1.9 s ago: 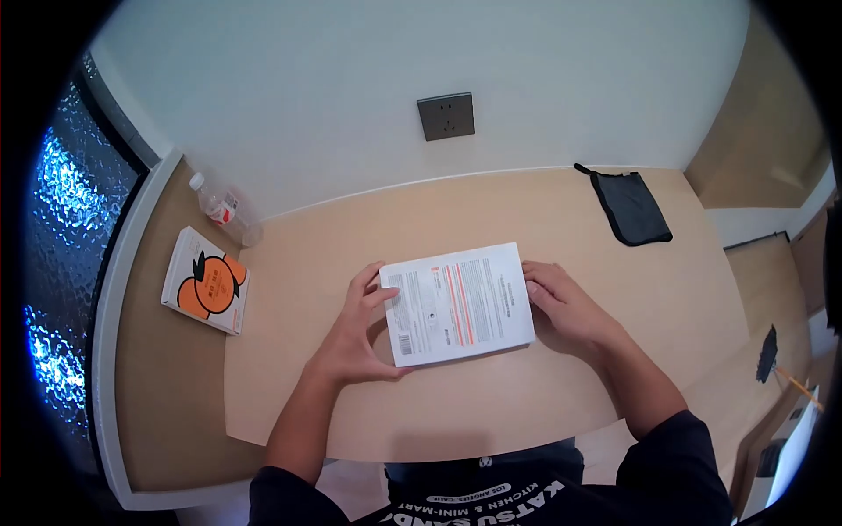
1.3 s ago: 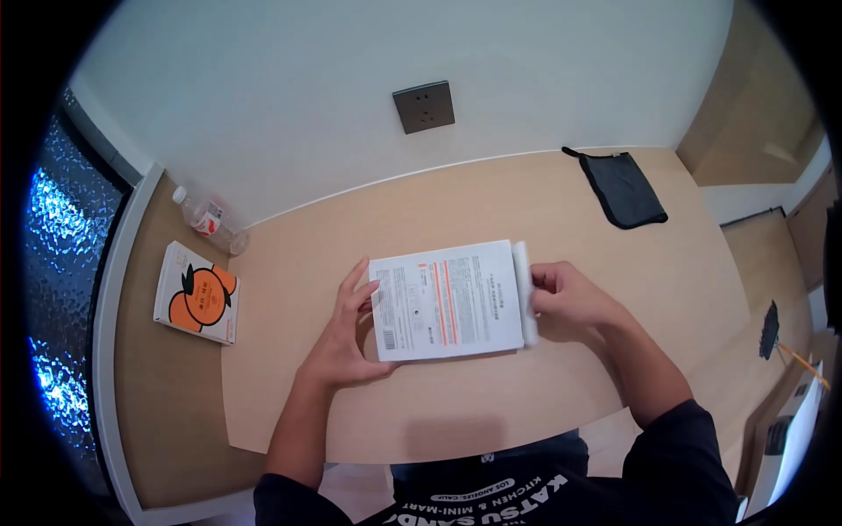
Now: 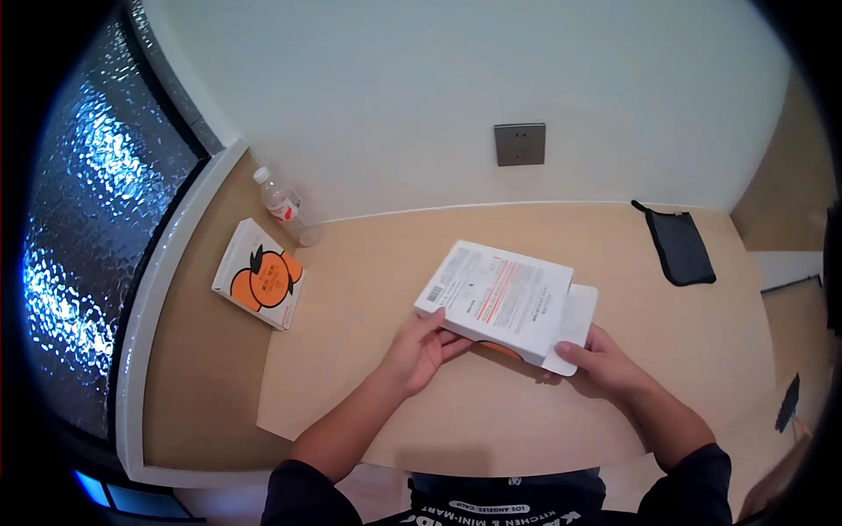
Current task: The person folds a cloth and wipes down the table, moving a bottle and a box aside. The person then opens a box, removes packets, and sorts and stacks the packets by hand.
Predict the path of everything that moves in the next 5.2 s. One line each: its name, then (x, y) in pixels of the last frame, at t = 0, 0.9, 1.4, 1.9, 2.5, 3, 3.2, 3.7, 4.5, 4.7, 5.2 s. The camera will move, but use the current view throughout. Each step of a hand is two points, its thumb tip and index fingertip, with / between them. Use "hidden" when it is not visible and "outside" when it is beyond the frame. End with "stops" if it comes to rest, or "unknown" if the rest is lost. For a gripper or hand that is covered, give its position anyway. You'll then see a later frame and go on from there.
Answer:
white box with orange print: (500, 301) (412, 251) (388, 244) (377, 233) (388, 263) (380, 256) (358, 250) stops
white box with orange print: (261, 275) (261, 275) (261, 275) (261, 275) (261, 275) (261, 275) (261, 275) (262, 271) (482, 324) (488, 326) (423, 272)
bunch of orange-print packets: hidden hidden (509, 265) (558, 288) stops
left hand: (440, 307)/(455, 297) (363, 279)/(354, 267) (331, 284)/(322, 257) (308, 279)/(322, 253) (330, 279)/(287, 266) (356, 298)/(350, 274) (306, 289)/(278, 270) (267, 285)/(253, 293) (478, 359)/(485, 350) (480, 359)/(488, 349) (395, 290)/(405, 277)
right hand: (561, 344)/(544, 329) (571, 339)/(563, 344) (570, 338)/(563, 346) (570, 337)/(564, 344) (569, 337)/(563, 344) (569, 339)/(564, 346) (569, 340)/(565, 347) (568, 341)/(564, 347) (554, 351)/(545, 344) (557, 349)/(544, 343) (540, 381)/(526, 360)

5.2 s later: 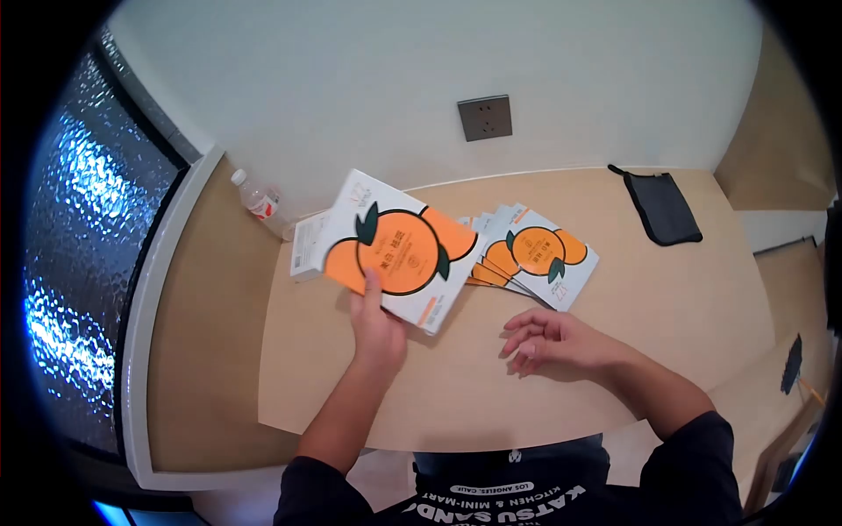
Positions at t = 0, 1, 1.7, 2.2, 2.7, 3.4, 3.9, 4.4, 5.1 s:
white box with orange print: (399, 251) (664, 59) (631, 94) (370, 246) (341, 238) stops
bunch of orange-print packets: (533, 255) (533, 255) (533, 255) (533, 255) (533, 255) (567, 265) (528, 302) (522, 307) (522, 307)
bunch of orange-print packets: hidden hidden (495, 198) (495, 198) (495, 198) (503, 235) (479, 244) (458, 248) (486, 238)
left hand: (370, 270)/(380, 257) (466, 319)/(477, 314) (443, 305)/(453, 304) (355, 267)/(363, 255) (416, 304)/(410, 274) (469, 289)/(457, 250) (470, 292)/(471, 249) (477, 293)/(488, 255) (450, 262)/(455, 260)
right hand: (522, 348)/(507, 329) (748, 112)/(750, 87) (705, 95)/(704, 80) (455, 272)/(455, 256) (517, 231)/(530, 193) (546, 314)/(539, 274) (534, 323)/(534, 266) (562, 259)/(564, 225) (537, 285)/(544, 243)

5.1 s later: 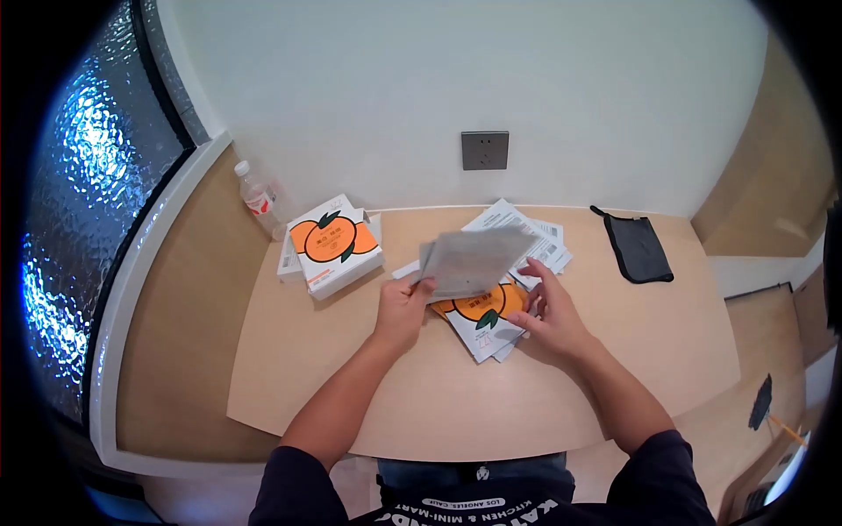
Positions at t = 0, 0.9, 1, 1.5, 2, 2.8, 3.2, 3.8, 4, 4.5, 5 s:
bunch of orange-print packets: (474, 260) (451, 266) (453, 263) (480, 280) (453, 275) stops
orange-print packet: hidden hidden hidden (431, 293) (434, 358) (439, 389) (432, 404) stops
orange-print packet: hidden (556, 259) (532, 258) stops
left hand: (437, 280)/(441, 279) (436, 283)/(443, 268) (433, 279)/(439, 266) (382, 245)/(401, 251) (425, 326)/(413, 298) (422, 356)/(409, 331) (423, 383)/(412, 362) (436, 378)/(421, 358) (440, 326)/(427, 318) (277, 473)/(295, 419) (252, 454)/(285, 406)
right hand: (515, 309)/(525, 271) (585, 267)/(579, 251) (579, 272)/(573, 256) (562, 278)/(556, 265) (487, 368)/(476, 322) (513, 315)/(512, 288) (502, 322)/(502, 294) (572, 474)/(596, 438) (585, 413)/(582, 383) (705, 399)/(730, 297) (660, 369)/(662, 280)

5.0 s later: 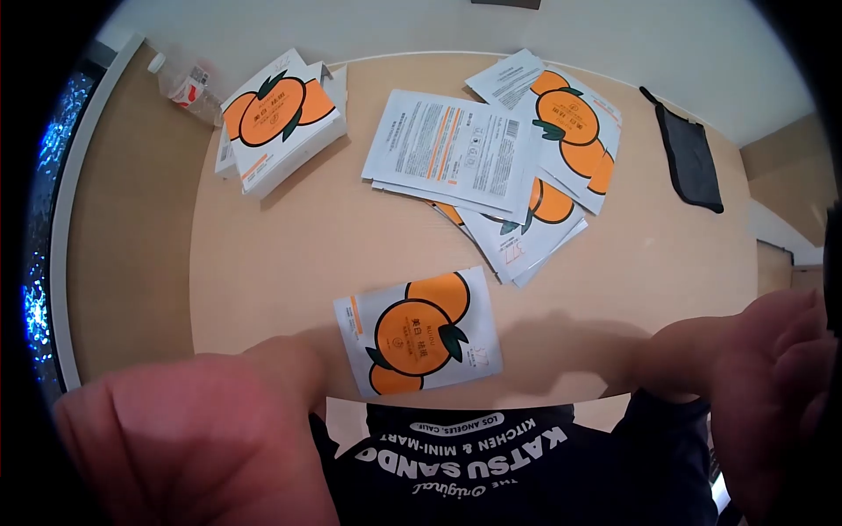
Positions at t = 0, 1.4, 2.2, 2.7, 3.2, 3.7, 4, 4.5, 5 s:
bunch of orange-print packets: (451, 151) (451, 151) (451, 151) (451, 151) (451, 151) (451, 151) (420, 140) (472, 119) (501, 134)
orange-print packet: (418, 333) (418, 333) (418, 333) (418, 333) (418, 333) (438, 335) (418, 332) (413, 239) (411, 196)

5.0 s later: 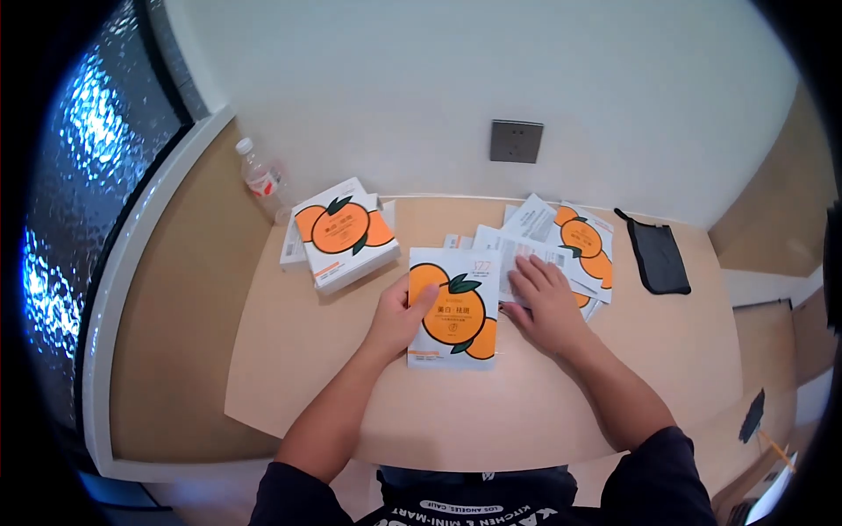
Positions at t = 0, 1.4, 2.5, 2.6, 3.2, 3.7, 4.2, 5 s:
bunch of orange-print packets: (516, 262) (526, 248) (550, 259) (553, 260) (517, 255) hidden hidden hidden
orange-print packet: (453, 308) (437, 267) (430, 281) (473, 286) (418, 262) (422, 267) (468, 293) (484, 305)
orange-print packet: hidden hidden (502, 281) (488, 291) hidden hidden hidden hidden
orange-print packet: hidden hidden hidden hidden hidden (535, 234) (477, 301) hidden
left hand: (438, 289)/(440, 283) (425, 285)/(426, 273) (443, 297)/(455, 288) (456, 307)/(461, 294) (410, 280)/(407, 263) (407, 277)/(411, 264) (452, 300)/(456, 294) (479, 331)/(473, 311)
right hand: (508, 308)/(517, 273) (536, 294)/(531, 255) (516, 291)/(515, 287) (506, 299)/(511, 292) (526, 293)/(535, 268) (571, 245)/(566, 254) (511, 297)/(517, 300) (522, 299)/(532, 260)

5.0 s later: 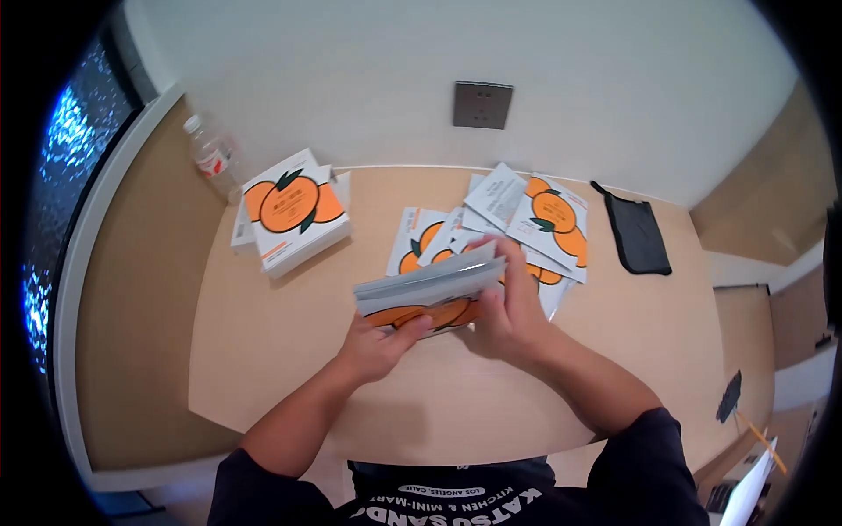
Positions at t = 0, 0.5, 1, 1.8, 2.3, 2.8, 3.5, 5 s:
orange-print packet: (430, 292) (409, 278) (406, 277) (399, 272) (416, 285) (421, 290) (415, 286) (416, 285)
orange-print packet: (553, 224) (553, 222) (527, 235) (516, 263) (432, 295) hidden hidden hidden
left hand: (428, 317)/(423, 294) (411, 297)/(411, 282) (408, 295)/(409, 282) (395, 280)/(401, 274) (429, 312)/(410, 284) (432, 324)/(423, 296) (429, 315)/(419, 295) (425, 316)/(412, 285)
right hand: (475, 284)/(487, 240) (584, 243)/(581, 215) (532, 234)/(530, 204) (542, 236)/(538, 230) (455, 288)/(467, 263) (447, 307)/(457, 266) (562, 257)/(531, 221) outside

